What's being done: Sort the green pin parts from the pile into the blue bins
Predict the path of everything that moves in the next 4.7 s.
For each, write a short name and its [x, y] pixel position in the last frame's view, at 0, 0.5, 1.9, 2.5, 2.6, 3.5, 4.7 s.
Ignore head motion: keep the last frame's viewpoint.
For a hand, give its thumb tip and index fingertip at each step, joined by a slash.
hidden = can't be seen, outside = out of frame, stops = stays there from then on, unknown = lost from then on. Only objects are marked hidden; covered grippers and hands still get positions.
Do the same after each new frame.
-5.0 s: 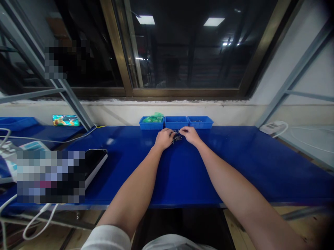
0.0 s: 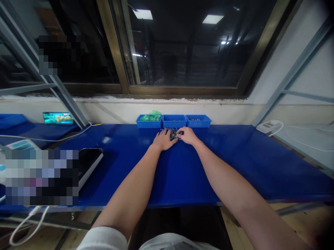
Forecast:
thin metal pin: [177, 134] [174, 134] [181, 127] hidden hidden hidden hidden
left hand: [177, 139]/[171, 130] [176, 139]/[171, 131] [166, 129]/[166, 126] [168, 132]/[166, 127] [174, 135]/[168, 128] [176, 137]/[170, 129] [166, 131]/[168, 128]
right hand: [178, 135]/[176, 134] [175, 136]/[173, 137] [185, 121]/[184, 126] [196, 117]/[195, 116] [193, 119]/[190, 119] [180, 131]/[180, 133] [182, 124]/[183, 115]

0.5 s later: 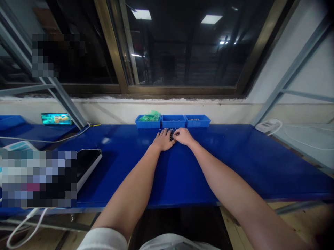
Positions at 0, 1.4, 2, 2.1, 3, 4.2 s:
thin metal pin: [174, 134] [180, 127] hidden hidden hidden hidden
left hand: [176, 139]/[171, 131] [165, 129]/[165, 126] [168, 132]/[166, 127] [173, 135]/[168, 128] [176, 137]/[169, 129] [166, 131]/[167, 128]
right hand: [175, 136]/[173, 138] [185, 121]/[183, 126] [196, 117]/[195, 116] [192, 119]/[190, 119] [180, 131]/[180, 133] [182, 124]/[183, 115]

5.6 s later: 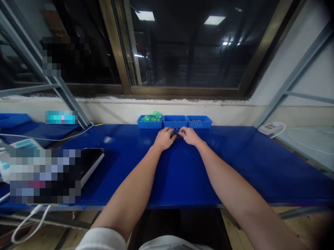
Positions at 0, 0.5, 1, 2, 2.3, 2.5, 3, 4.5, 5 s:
thin metal pin: hidden hidden hidden hidden hidden hidden hidden [175, 131] [177, 121]
left hand: [176, 136]/[175, 130] [175, 133]/[175, 132] [174, 135]/[169, 128] [175, 134]/[174, 130] [175, 133]/[175, 133] [174, 132]/[174, 134] [167, 131]/[167, 128] [172, 131]/[173, 133] [166, 129]/[167, 125]
right hand: [180, 134]/[179, 134] [180, 128]/[180, 130] [185, 128]/[187, 119] [179, 130]/[178, 133] [176, 129]/[178, 136] [176, 130]/[178, 134] [187, 121]/[187, 119] [177, 131]/[176, 131] [181, 124]/[179, 121]

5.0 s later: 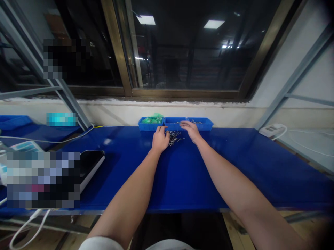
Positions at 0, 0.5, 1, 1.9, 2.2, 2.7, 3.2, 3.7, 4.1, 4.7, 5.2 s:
left hand: [167, 131]/[168, 127] [176, 141]/[172, 133] [177, 138]/[178, 136] [168, 132]/[169, 132] [168, 133]/[169, 132] [169, 135]/[171, 135] [175, 137]/[177, 133] [174, 136]/[175, 136] [173, 134]/[173, 131] [167, 135]/[167, 129] [175, 141]/[166, 133]
right hand: [182, 126]/[180, 123] [183, 140]/[182, 138] [177, 136]/[178, 136] [180, 127]/[177, 125] [182, 128]/[181, 127] [179, 142]/[177, 140] [178, 135]/[177, 136] [176, 134]/[178, 135] [180, 131]/[181, 135] [182, 135]/[179, 127] [179, 138]/[178, 139]

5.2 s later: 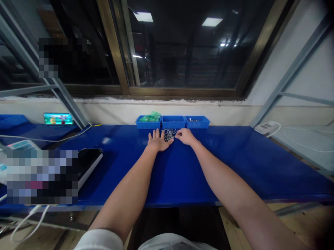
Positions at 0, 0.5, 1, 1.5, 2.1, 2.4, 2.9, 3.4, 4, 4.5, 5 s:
left hand: [172, 139]/[163, 131] [175, 137]/[167, 131] [172, 132]/[173, 132] [165, 128]/[165, 125] [176, 138]/[168, 129] [178, 141]/[169, 132] [177, 140]/[169, 131] [171, 131]/[172, 132] [169, 130]/[168, 128] [173, 136]/[168, 130] [176, 142]/[169, 132]
right hand: [176, 136]/[175, 137] [178, 135]/[178, 137] [175, 134]/[175, 133] [176, 130]/[180, 135] [181, 133]/[178, 129] [179, 134]/[176, 129] [182, 133]/[180, 134] [175, 133]/[175, 132] [180, 127]/[181, 128] [183, 129]/[183, 126] unknown

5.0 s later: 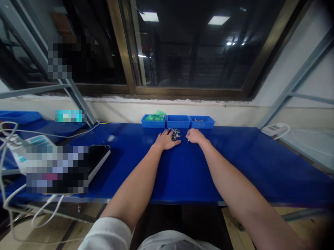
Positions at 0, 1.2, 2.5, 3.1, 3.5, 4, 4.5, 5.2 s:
left hand: [181, 141]/[174, 131] [177, 133]/[177, 136] [181, 140]/[173, 130] [179, 138]/[172, 130] [176, 132]/[176, 134] [174, 129]/[173, 126] [179, 137]/[172, 129] [177, 135]/[174, 130]

